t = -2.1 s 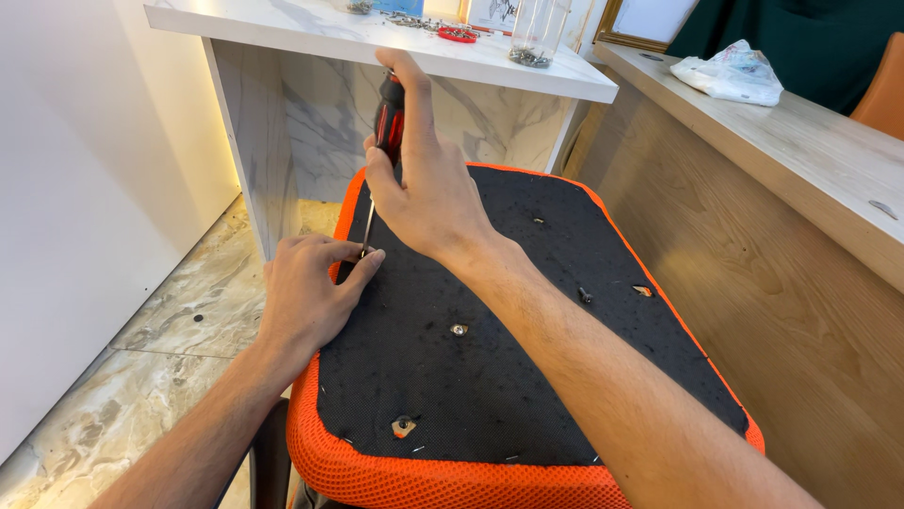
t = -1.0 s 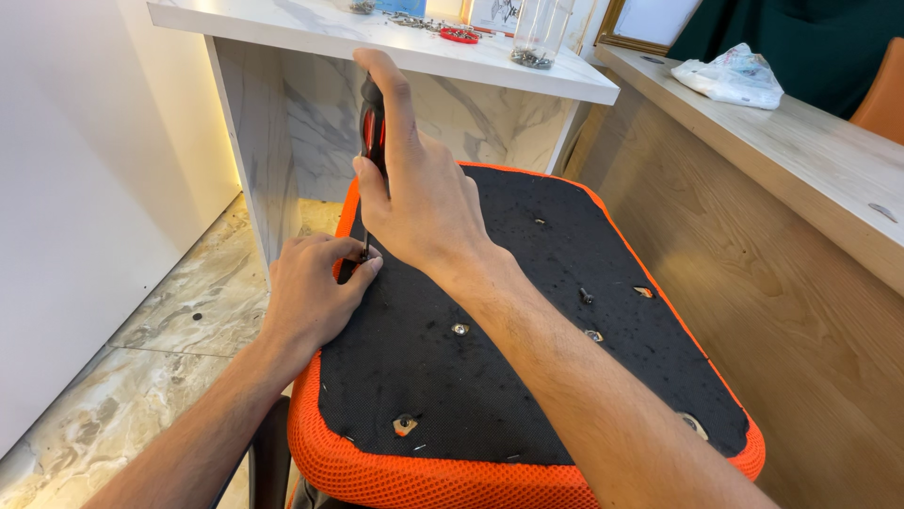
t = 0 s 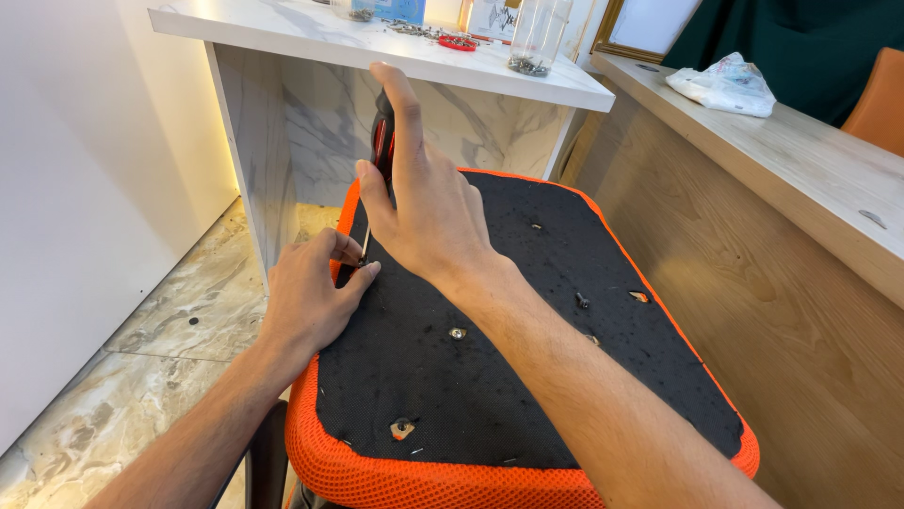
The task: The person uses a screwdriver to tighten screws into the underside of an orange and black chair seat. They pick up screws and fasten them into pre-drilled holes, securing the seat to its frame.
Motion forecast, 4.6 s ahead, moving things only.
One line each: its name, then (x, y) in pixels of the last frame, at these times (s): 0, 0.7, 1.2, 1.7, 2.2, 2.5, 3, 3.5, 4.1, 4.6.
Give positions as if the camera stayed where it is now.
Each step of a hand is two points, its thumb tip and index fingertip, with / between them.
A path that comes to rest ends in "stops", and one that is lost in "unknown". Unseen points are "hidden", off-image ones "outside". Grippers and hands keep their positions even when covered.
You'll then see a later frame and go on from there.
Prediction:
left hand: (374, 270)/(355, 259) (376, 268)/(352, 254) (376, 266)/(349, 221) (371, 271)/(361, 255) stops
right hand: (368, 167)/(396, 69) (357, 164)/(397, 68) (387, 164)/(414, 68) (375, 159)/(397, 65) (366, 161)/(392, 70) (363, 162)/(388, 69) (375, 162)/(387, 65) (367, 174)/(399, 75) (359, 171)/(378, 71) (363, 167)/(382, 69)

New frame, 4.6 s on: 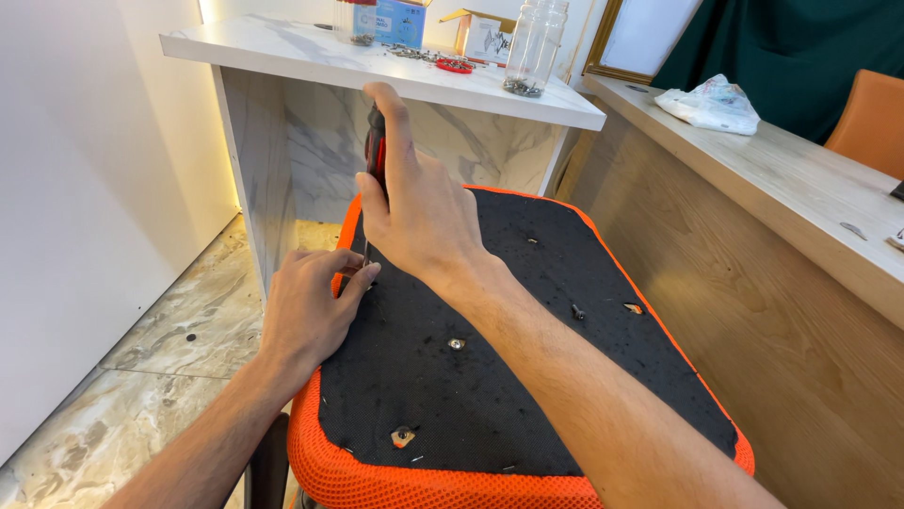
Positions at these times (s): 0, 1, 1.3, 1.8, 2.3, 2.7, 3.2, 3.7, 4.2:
red and black screwdriver: (374, 167) (368, 175) (367, 176) (377, 180) (380, 173) (380, 172) (394, 177) (380, 183) (400, 181)
right hand: (363, 180)/(382, 87) (346, 193)/(364, 93) (348, 195)/(359, 92) (350, 199)/(377, 100) (368, 181)/(392, 91) (361, 181)/(390, 92) (377, 188)/(407, 85) (357, 204)/(388, 103) (377, 190)/(417, 106)

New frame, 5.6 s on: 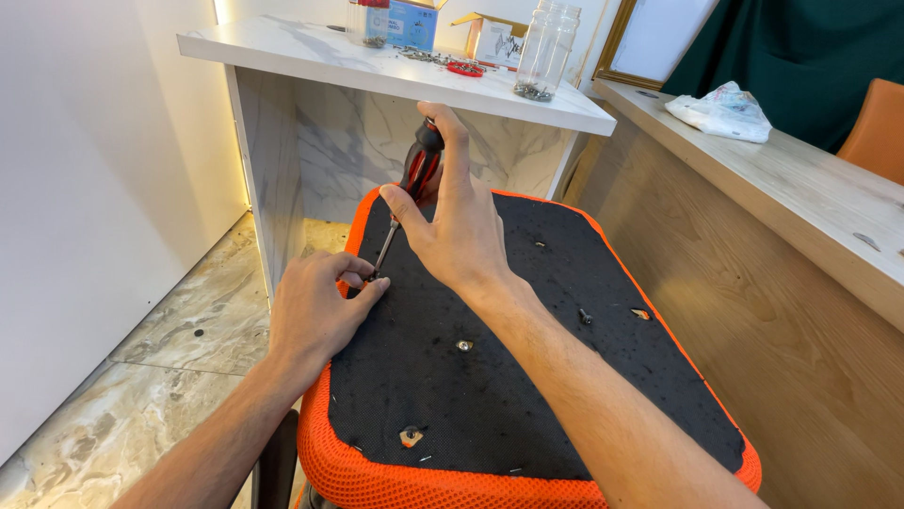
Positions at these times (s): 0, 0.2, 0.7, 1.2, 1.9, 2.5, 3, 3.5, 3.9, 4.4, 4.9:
red and black screwdriver: (414, 182) (422, 186) (432, 191) (427, 192) (425, 198) (412, 185) (395, 189) (391, 182) (403, 180) (392, 181) (392, 184)
left hand: (383, 284)/(366, 274) (370, 290)/(369, 269) (349, 267)/(351, 252) (363, 270)/(356, 252) (363, 272)/(362, 262) (364, 272)/(363, 265) (363, 271)/(364, 265) (364, 272)/(363, 265) (363, 273)/(364, 267) (346, 259)/(360, 258) (342, 262)/(351, 267)
right hand: (390, 194)/(433, 110) (405, 188)/(446, 105) (412, 203)/(466, 124) (411, 199)/(464, 127) (403, 211)/(462, 130) (398, 186)/(435, 105) (374, 197)/(409, 115) (371, 185)/(401, 96) (383, 182)/(418, 91) (374, 195)/(408, 103) (372, 192)/(405, 98)

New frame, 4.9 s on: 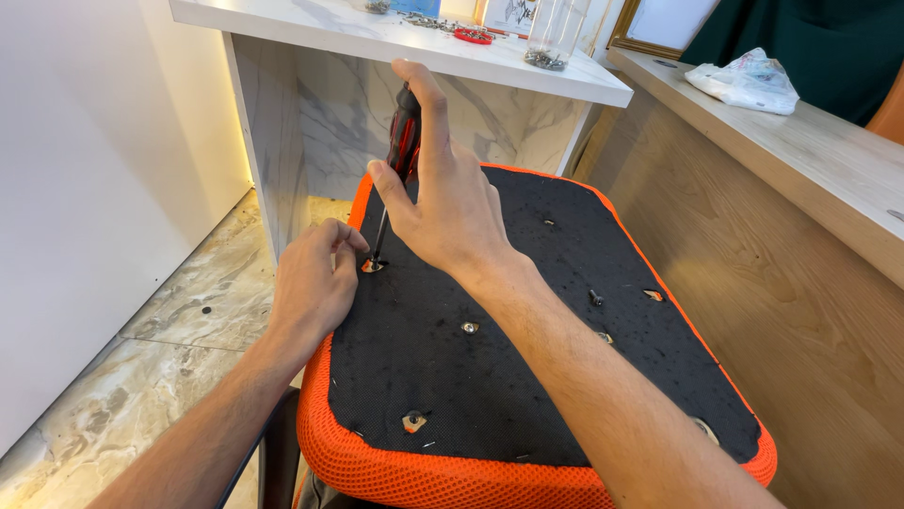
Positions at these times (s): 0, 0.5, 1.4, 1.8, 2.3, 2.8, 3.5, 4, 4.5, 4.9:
left hand: (347, 243)/(356, 248) (388, 267)/(366, 253) (378, 276)/(375, 258) (347, 254)/(370, 251) (341, 260)/(367, 251) (346, 256)/(369, 251) (341, 255)/(367, 241) (337, 255)/(345, 216) (338, 249)/(348, 220) (340, 248)/(352, 222)
right hand: (377, 169)/(411, 66) (390, 166)/(421, 63) (383, 176)/(421, 74) (375, 177)/(414, 75) (386, 173)/(424, 65) (381, 172)/(405, 59) (383, 174)/(421, 69) (379, 177)/(425, 85) (384, 167)/(423, 67) (390, 165)/(422, 78)

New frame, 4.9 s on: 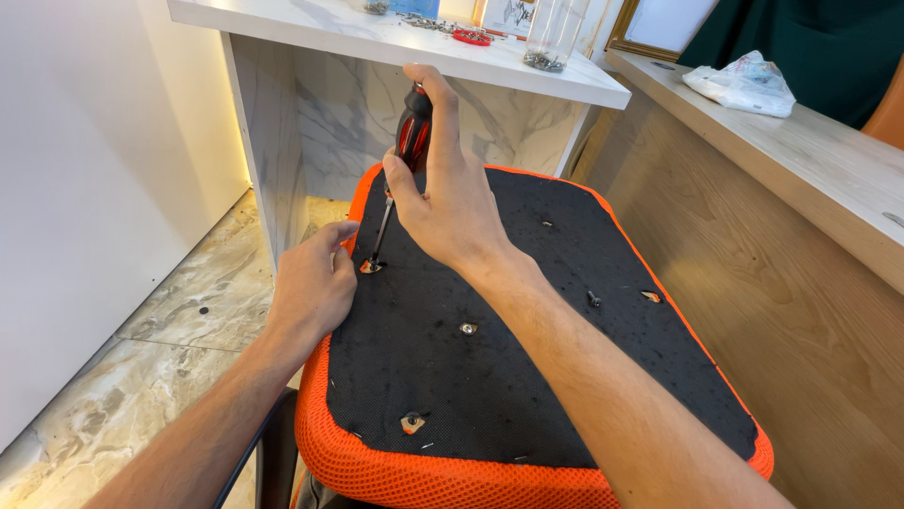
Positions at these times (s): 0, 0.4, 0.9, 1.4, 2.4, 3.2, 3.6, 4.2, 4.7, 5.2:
left hand: (340, 249)/(352, 223) (340, 250)/(354, 223) (354, 251)/(359, 220) (403, 291)/(386, 246) (407, 286)/(366, 235) (405, 283)/(365, 233) stops
right hand: (390, 166)/(423, 80) (388, 156)/(426, 70) (378, 163)/(418, 79) (391, 159)/(437, 69) (395, 179)/(440, 89) (389, 178)/(424, 86) (393, 181)/(429, 85) (394, 163)/(422, 79) (377, 174)/(420, 77) (396, 158)/(440, 67)

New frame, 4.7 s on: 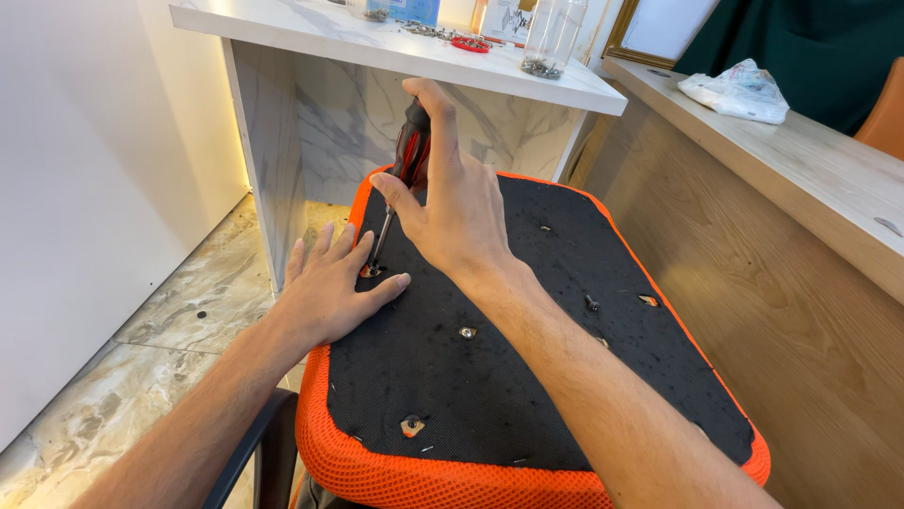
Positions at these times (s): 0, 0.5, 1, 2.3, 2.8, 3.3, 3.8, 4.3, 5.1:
right hand: (376, 179)/(419, 84) (394, 163)/(438, 75) (390, 172)/(419, 75) (388, 166)/(434, 83) (379, 163)/(404, 62) (384, 180)/(420, 86) (376, 169)/(414, 92) (398, 164)/(436, 79) (394, 174)/(418, 74)

